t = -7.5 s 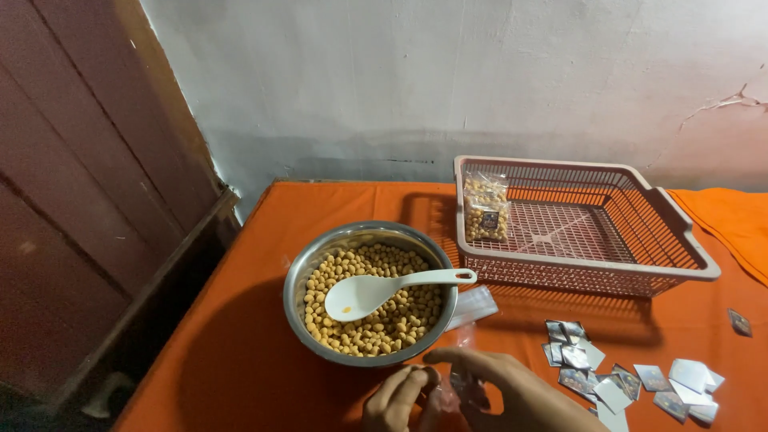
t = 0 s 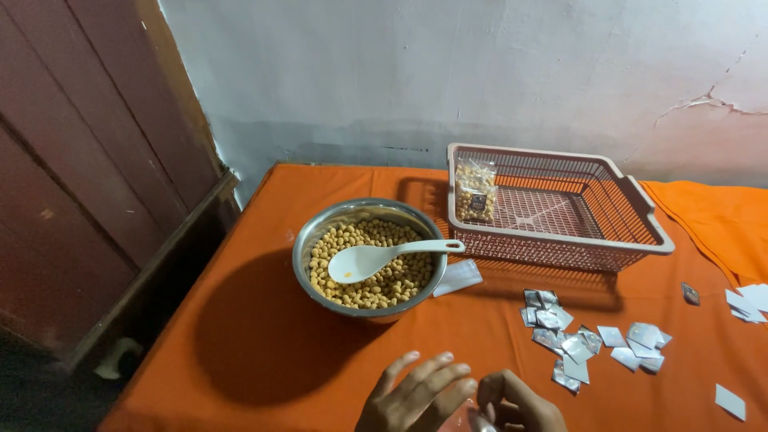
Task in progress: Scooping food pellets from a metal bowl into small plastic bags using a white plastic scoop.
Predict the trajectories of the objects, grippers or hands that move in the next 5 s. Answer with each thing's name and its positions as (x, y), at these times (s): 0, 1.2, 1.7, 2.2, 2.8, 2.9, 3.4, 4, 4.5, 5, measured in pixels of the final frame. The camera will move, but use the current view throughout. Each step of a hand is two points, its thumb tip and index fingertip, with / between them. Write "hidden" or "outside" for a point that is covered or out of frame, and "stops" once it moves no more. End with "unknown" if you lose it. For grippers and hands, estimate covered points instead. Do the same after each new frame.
white plastic scoop: (372, 259) (364, 250) (363, 239) (393, 223) (421, 205) (423, 192) (387, 176) (398, 206) (396, 224) (396, 173)
small clear plastic bag: (463, 419) hidden hidden hidden (364, 208) (366, 216) (364, 223) (352, 215) (345, 208) (363, 226)
right hand: (463, 407)/(480, 415) (404, 242)/(387, 238) (395, 236)/(385, 245) (405, 235)/(406, 223) (437, 219)/(438, 204) (443, 210)/(443, 191) (409, 203)/(410, 179) (420, 221)/(424, 221) (421, 231)/(437, 242) (423, 197)/(425, 179)

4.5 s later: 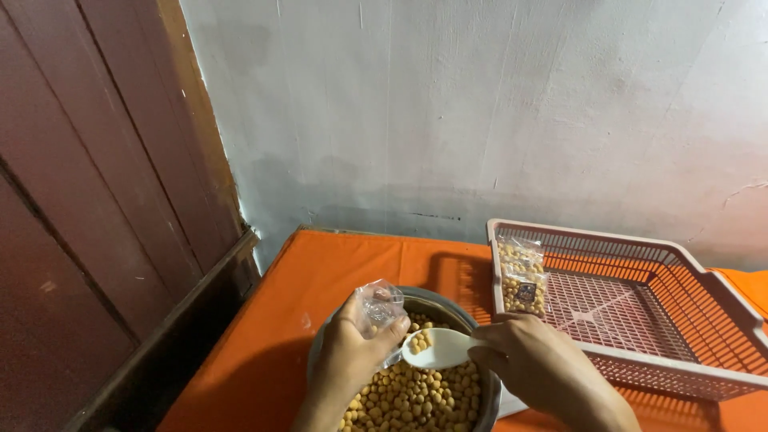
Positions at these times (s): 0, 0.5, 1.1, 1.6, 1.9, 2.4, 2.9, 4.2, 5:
white plastic scoop: (448, 348) (454, 288) (466, 329) (451, 331) (437, 352) (464, 321) (446, 293) (470, 350) (422, 370)
small clear plastic bag: (380, 316) (402, 343) (393, 326) (378, 310) (376, 315) (385, 328) (404, 350) (385, 326) (394, 323)
left hand: (405, 320)/(387, 296) (431, 353)/(406, 323) (411, 322)/(398, 294) (402, 306)/(383, 283) (398, 306)/(385, 289) (410, 321)/(398, 300) (431, 348)/(407, 327) (403, 312)/(399, 292) (406, 316)/(413, 289)
right hand: (476, 351)/(497, 368) (482, 313)/(482, 286) (491, 339)/(494, 336) (470, 335)/(483, 352) (460, 344)/(468, 367) (492, 330)/(495, 331) (476, 315)/(476, 296) (493, 350)/(499, 355) (406, 360)/(404, 340)

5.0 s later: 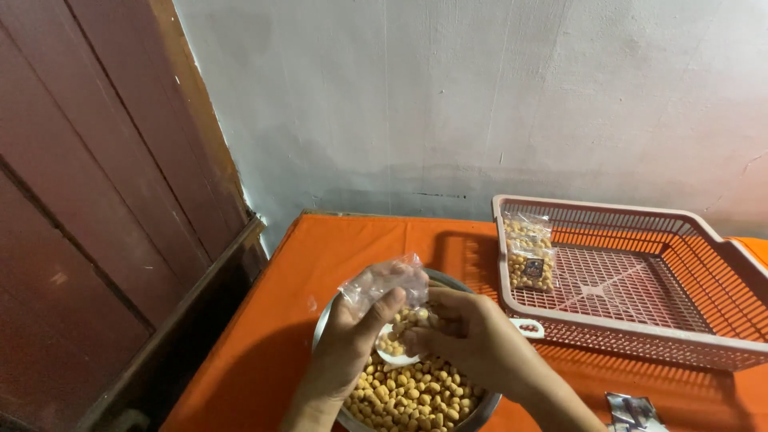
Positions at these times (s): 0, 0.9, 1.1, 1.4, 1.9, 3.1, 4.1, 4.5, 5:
white plastic scoop: (406, 356) (406, 356) (406, 356) (406, 356) (406, 356) (406, 356) (415, 347) (428, 317) (449, 283)
small clear plastic bag: (391, 302) (416, 281) (427, 282) (423, 283) (427, 279) (437, 280) (397, 294) (391, 296) (420, 326)
left hand: (402, 295)/(410, 268) (425, 328)/(417, 292) (427, 332)/(421, 297) (430, 329)/(421, 294) (429, 328)/(424, 292) (423, 323)/(419, 294) (404, 304)/(410, 286) (397, 300)/(404, 284) (415, 330)/(423, 308)
right hand: (405, 338)/(403, 319) (436, 324)/(439, 323) (435, 325)/(424, 302) (434, 329)/(424, 306) (436, 326)/(425, 299) (432, 324)/(424, 305) (444, 350)/(439, 322) (463, 326)/(440, 297) (491, 298)/(483, 273)

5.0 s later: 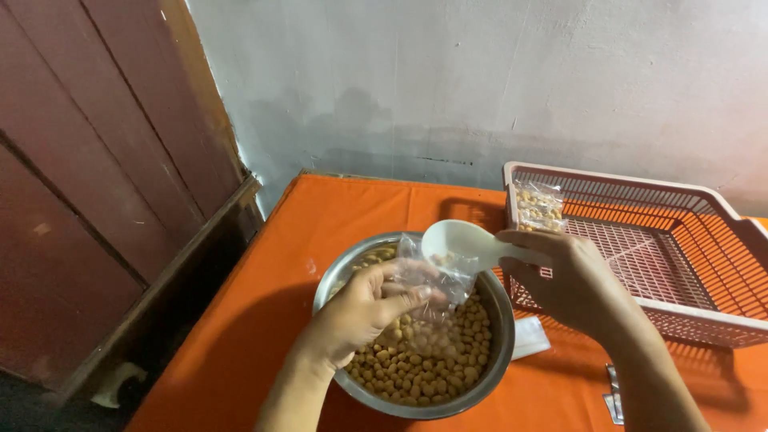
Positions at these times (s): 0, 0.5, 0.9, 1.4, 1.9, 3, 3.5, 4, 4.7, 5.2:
white plastic scoop: (470, 247) (468, 238) (448, 272) (454, 275) (478, 224) (461, 296) (480, 235) (471, 253) (490, 254) (477, 228)
small clear plastic bag: (432, 292) (438, 300) (423, 279) (417, 279) (435, 300) (419, 285) (442, 311) (424, 285) (437, 304) (436, 296)
left hand: (428, 296)/(435, 273) (436, 297)/(441, 276) (422, 284)/(429, 265) (418, 274)/(426, 264) (434, 299)/(434, 282) (422, 279)/(431, 265) (438, 309)/(447, 305) (427, 288)/(434, 268) (432, 300)/(439, 292) (434, 290)/(439, 284)
right hand: (506, 266)/(499, 239) (505, 261)/(504, 229) (469, 282)/(461, 267) (481, 285)/(469, 260) (509, 245)/(508, 216) (489, 298)/(474, 279) (515, 254)/(511, 228) (500, 264)/(490, 252) (526, 254)/(521, 251) (516, 254)/(521, 228)

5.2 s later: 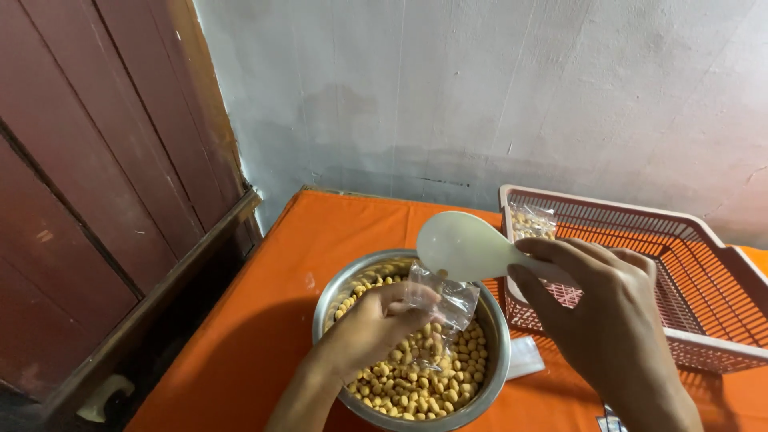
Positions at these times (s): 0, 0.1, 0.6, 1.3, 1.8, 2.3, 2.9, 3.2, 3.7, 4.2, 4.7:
white plastic scoop: (478, 250) (483, 242) (439, 323) (473, 323) (476, 257) (485, 231) (420, 353) (449, 356) (481, 254) (473, 229) (449, 345)
small clear plastic bag: (437, 314) (436, 311) (402, 277) (410, 283) (439, 321) (429, 310) (382, 265) (391, 274) (421, 307) (427, 308) (385, 268)
left hand: (436, 308)/(439, 303) (427, 308)/(440, 303) (402, 273)/(400, 254) (408, 293)/(410, 283) (440, 317)/(445, 314) (424, 305)/(436, 298) (376, 263)/(349, 256) (385, 270)/(357, 259) (421, 299)/(426, 294) (418, 304)/(431, 295) (382, 263)/(367, 248)
right hand: (514, 276)/(519, 251) (523, 269)/(529, 251) (462, 313)/(458, 309) (519, 316)/(505, 308) (512, 280)/(514, 259) (526, 273)/(537, 249) (447, 349)/(439, 337) (477, 339)/(468, 330) (531, 277)/(524, 254) (514, 264)/(515, 241) (483, 342)/(468, 326)

